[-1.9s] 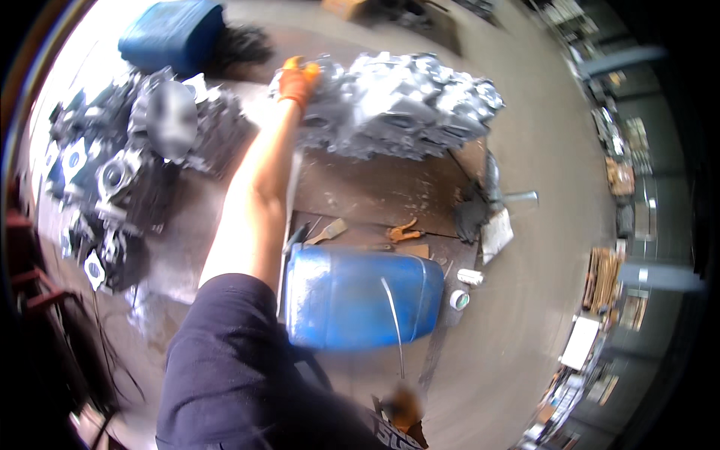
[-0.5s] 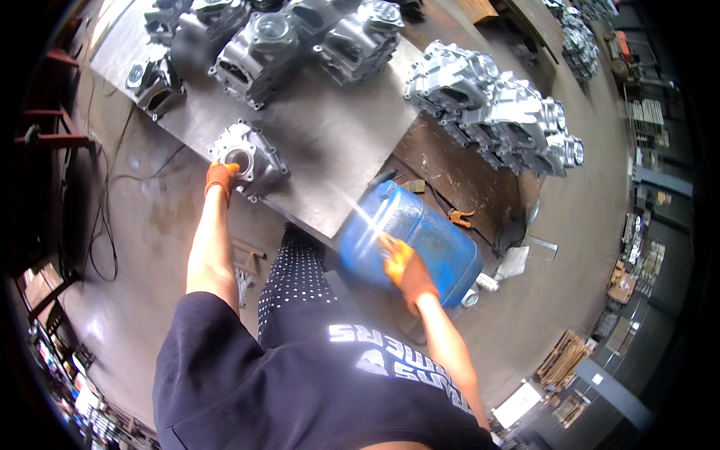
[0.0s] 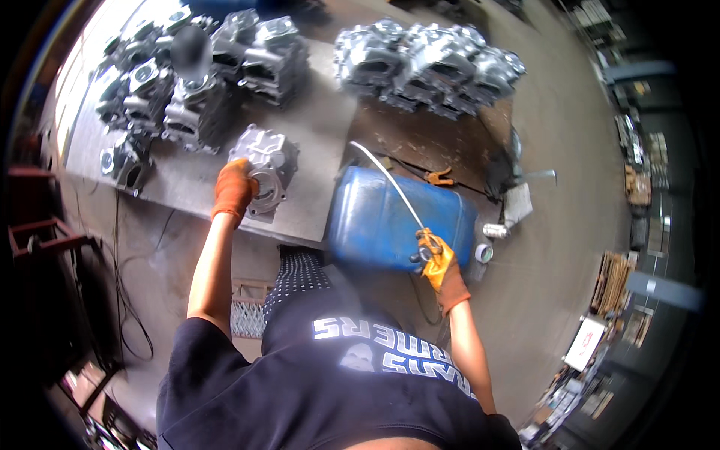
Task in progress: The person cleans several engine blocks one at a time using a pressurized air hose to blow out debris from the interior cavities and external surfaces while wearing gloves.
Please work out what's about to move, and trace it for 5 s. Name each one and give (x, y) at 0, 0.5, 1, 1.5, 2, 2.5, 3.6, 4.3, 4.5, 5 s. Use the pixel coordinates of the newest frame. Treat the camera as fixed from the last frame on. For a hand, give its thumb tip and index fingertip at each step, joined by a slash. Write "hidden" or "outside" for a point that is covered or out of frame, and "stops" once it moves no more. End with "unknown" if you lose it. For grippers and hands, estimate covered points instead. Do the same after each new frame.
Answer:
silver aluminum engine block: (263, 169) (463, 203) (449, 232) (462, 258) (441, 239) (423, 241) (408, 223) (426, 251) (413, 225) (404, 211)
air blow gun with long nozzle and hose: (425, 238) (489, 323) (450, 338) (473, 345) (459, 335) (434, 321) (422, 329) (428, 322) (420, 315) (405, 331)
left hand: (253, 181)/(250, 172) (434, 210)/(438, 207) (417, 245)/(419, 239) (429, 264)/(428, 254) (438, 191)/(449, 188) (427, 187)/(438, 168) (411, 185)/(418, 162) (445, 188)/(432, 194) (422, 176)/(416, 167) (405, 171)/(414, 151)
right hand: (423, 246)/(419, 236) (484, 335)/(488, 324) (452, 348)/(459, 338) (461, 355)/(466, 345) (451, 341)/(448, 337) (418, 326)/(424, 315) (412, 336)/(416, 322) (411, 324)/(417, 315) (410, 321)/(421, 309) (398, 338)/(400, 328)

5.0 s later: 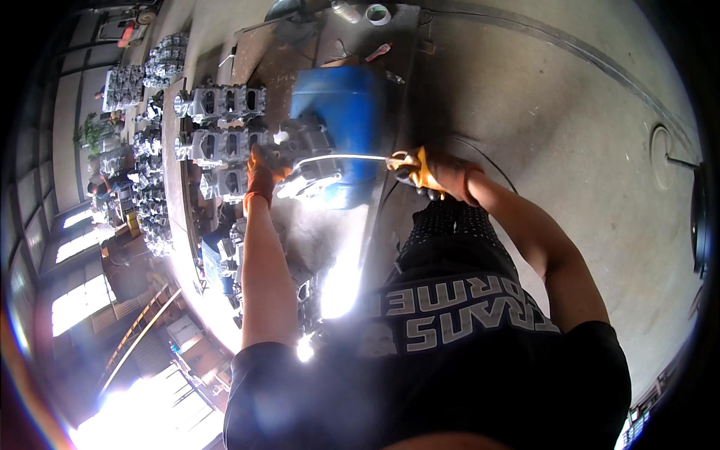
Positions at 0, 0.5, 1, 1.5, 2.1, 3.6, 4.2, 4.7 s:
air blow gun with long nozzle and hose: (397, 162) (410, 149) (400, 175) (405, 146) (382, 139) (387, 143) (392, 146) (405, 173)
right hand: (402, 174)/(395, 167) (410, 166)/(407, 166) (417, 193)/(401, 175) (405, 169)/(398, 157) (387, 156)/(378, 142) (389, 155)/(385, 154) (396, 161)/(392, 154) (409, 179)/(407, 177)

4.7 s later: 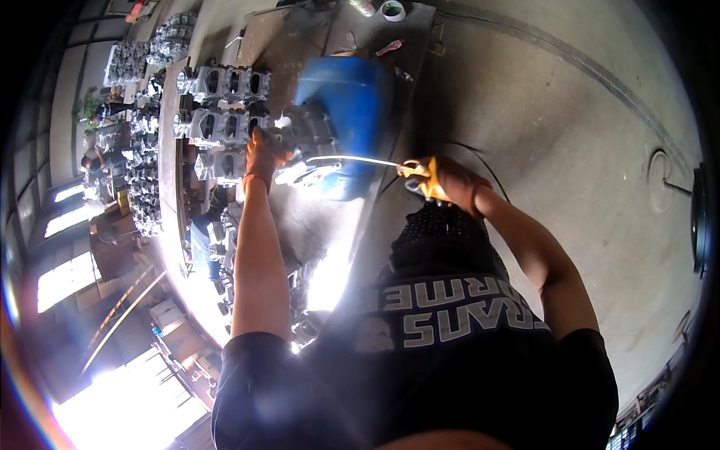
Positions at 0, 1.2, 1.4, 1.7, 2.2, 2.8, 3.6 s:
air blow gun with long nozzle and hose: (408, 169) (406, 135) (409, 129) (417, 123) (406, 129) (405, 136) (422, 163)
right hand: (411, 175)/(409, 173) (406, 154)/(401, 141) (407, 150)/(398, 136) (416, 146)/(407, 135) (409, 150)/(398, 134) (409, 152)/(401, 142) (424, 176)/(415, 163)

